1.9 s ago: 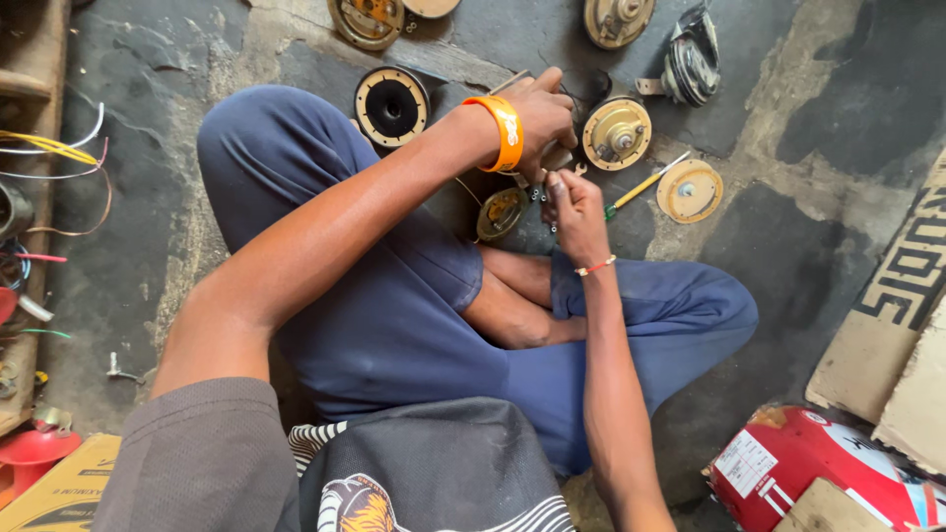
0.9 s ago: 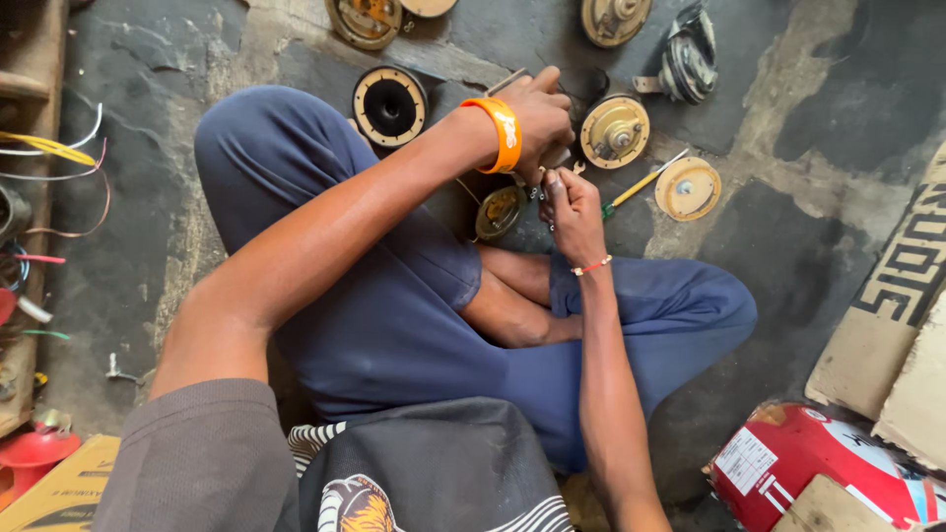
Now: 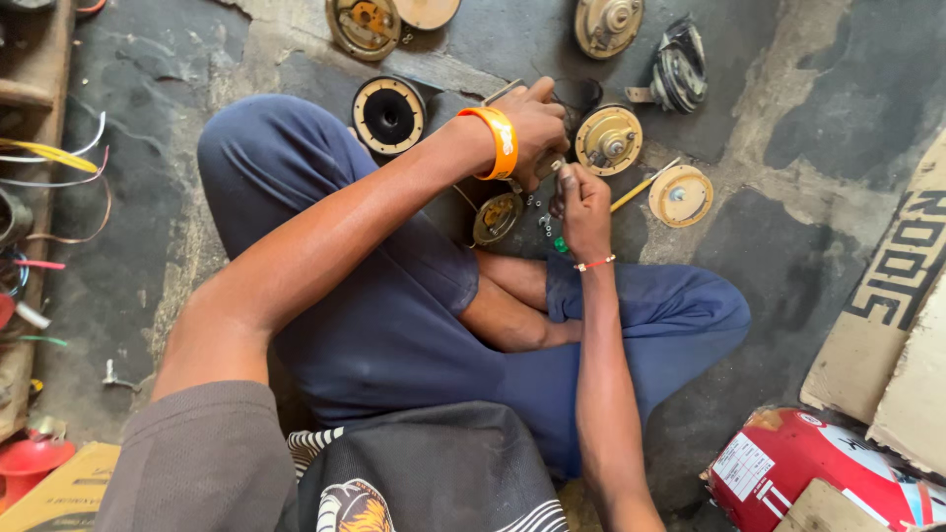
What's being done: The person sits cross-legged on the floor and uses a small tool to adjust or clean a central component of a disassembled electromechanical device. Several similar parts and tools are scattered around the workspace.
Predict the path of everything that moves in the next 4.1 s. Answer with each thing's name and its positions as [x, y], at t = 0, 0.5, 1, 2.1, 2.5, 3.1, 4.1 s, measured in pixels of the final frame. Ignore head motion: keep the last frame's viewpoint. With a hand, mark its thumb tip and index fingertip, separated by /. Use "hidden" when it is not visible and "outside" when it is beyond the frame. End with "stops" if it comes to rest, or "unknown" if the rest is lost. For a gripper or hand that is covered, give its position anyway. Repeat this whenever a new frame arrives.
small metal contact strip with copper end: [559, 167] [565, 184] [571, 197] stops
right hand: [563, 169]/[562, 197] [561, 186]/[568, 194] [584, 197]/[599, 184] [660, 328]/[735, 340] [695, 318]/[744, 303] [602, 270]/[597, 262] [623, 227]/[619, 208]

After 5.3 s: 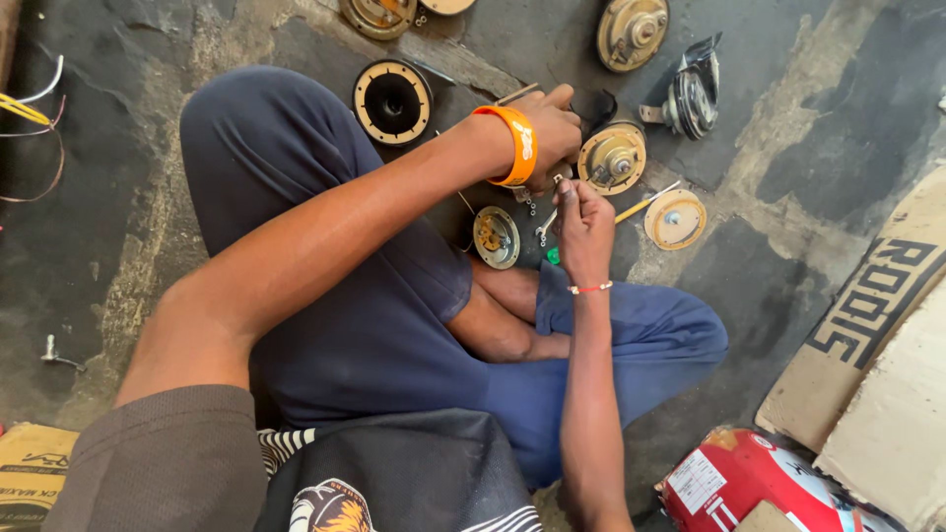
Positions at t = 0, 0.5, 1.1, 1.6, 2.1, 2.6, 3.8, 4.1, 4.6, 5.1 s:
small silver contact strip with hole: [560, 182] [554, 186] [569, 180] [601, 179] [578, 181] [562, 181] [593, 183] [550, 188] [564, 175] [561, 175]
left hand: [541, 187]/[557, 168] [538, 188]/[558, 166] [547, 174]/[553, 161] [558, 170]/[559, 161] [544, 174]/[548, 166] [535, 190]/[555, 167] [550, 177]/[555, 170] [535, 188]/[553, 170] [541, 180]/[554, 166] [538, 181]/[555, 165]
right hand: [567, 183]/[556, 208] [556, 186]/[547, 205] [576, 173]/[563, 188] [595, 187]/[599, 179] [579, 188]/[573, 185] [564, 187]/[549, 199] [596, 182]/[585, 203] [551, 191]/[544, 212] [566, 177]/[557, 206] [561, 180]/[553, 206]

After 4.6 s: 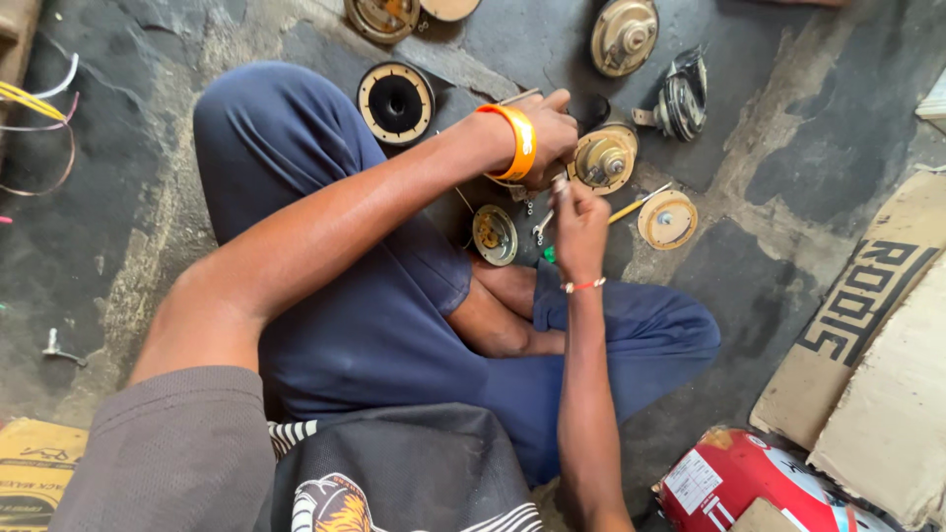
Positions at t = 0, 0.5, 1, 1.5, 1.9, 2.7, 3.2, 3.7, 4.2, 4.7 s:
small silver contact strip with hole: [560, 179] [557, 179] [546, 186] [559, 177] [603, 177] [563, 188] [546, 188] [544, 190] [555, 184] [546, 188]
right hand: [562, 180]/[553, 209] [557, 183]/[550, 209] [549, 186]/[546, 215] [562, 181]/[556, 210] [599, 185]/[581, 187] [554, 204]/[559, 190] [549, 195]/[537, 211] [546, 191]/[533, 211] [560, 187]/[546, 205] [548, 189]/[535, 208]

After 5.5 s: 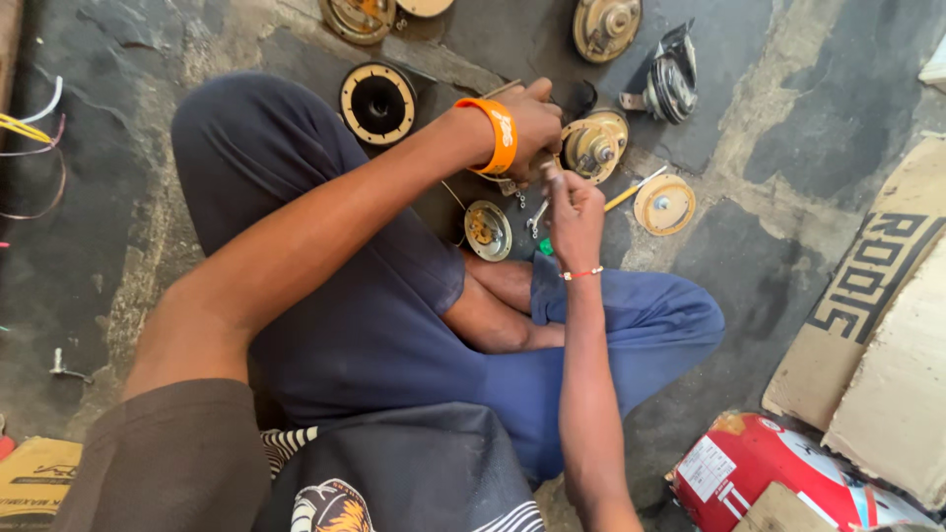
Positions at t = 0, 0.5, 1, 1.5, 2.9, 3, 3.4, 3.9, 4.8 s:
left hand: [519, 183]/[547, 155] [526, 177]/[542, 159] [526, 184]/[547, 156] [521, 181]/[545, 156] [523, 184]/[540, 158] [520, 184]/[545, 157] [535, 190]/[543, 152] [547, 177]/[551, 145] [541, 169]/[543, 146]

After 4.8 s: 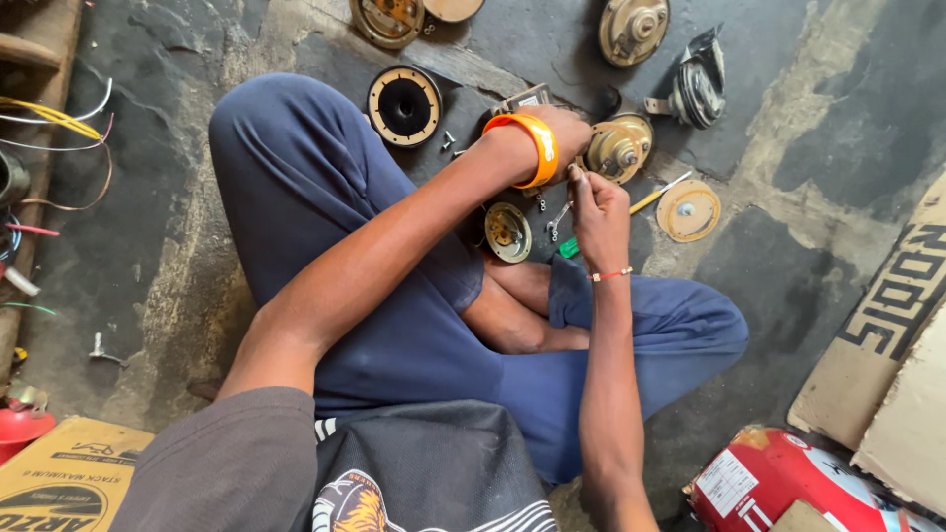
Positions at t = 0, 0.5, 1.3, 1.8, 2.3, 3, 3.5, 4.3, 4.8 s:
small silver contact strip with hole: [575, 171] [562, 185] [561, 185] [568, 178] [566, 175] [594, 173] [584, 185] [571, 183] [570, 178]
right hand: [577, 171]/[573, 205] [560, 183]/[559, 212] [561, 183]/[557, 211] [565, 181]/[555, 201] [568, 176]/[565, 206] [594, 172]/[579, 198] [583, 187]/[579, 176] [579, 188]/[578, 178] [575, 183]/[561, 197]

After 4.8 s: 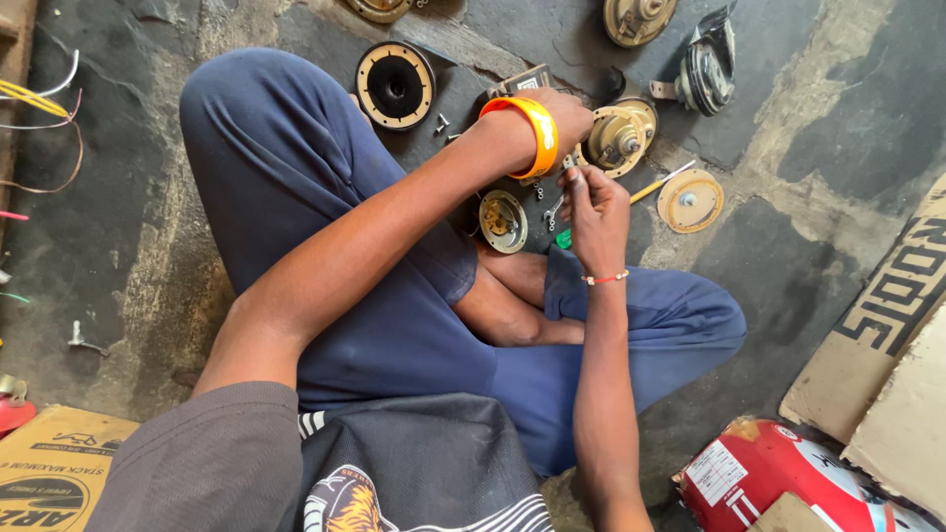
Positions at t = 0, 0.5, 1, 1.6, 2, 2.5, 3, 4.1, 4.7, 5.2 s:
small silver contact strip with hole: [569, 164] [558, 176] [569, 162] [619, 170] [576, 165] [567, 159] [555, 171] [562, 162] [594, 155] [569, 166]
left hand: [554, 159]/[564, 135] [561, 143]/[569, 130] [554, 152]/[563, 134] [547, 153]/[560, 141] [550, 161]/[564, 139] [539, 167]/[574, 153] [551, 158]/[580, 149] [561, 151]/[583, 142] [559, 161]/[567, 157] [539, 166]/[565, 148]
right hand: [574, 169]/[559, 183] [559, 178]/[551, 196] [573, 169]/[561, 190] [639, 182]/[618, 164] [581, 172]/[580, 166] [572, 166]/[560, 185] [557, 174]/[553, 193] [567, 167]/[558, 190] [597, 159]/[583, 176] [573, 170]/[567, 177]

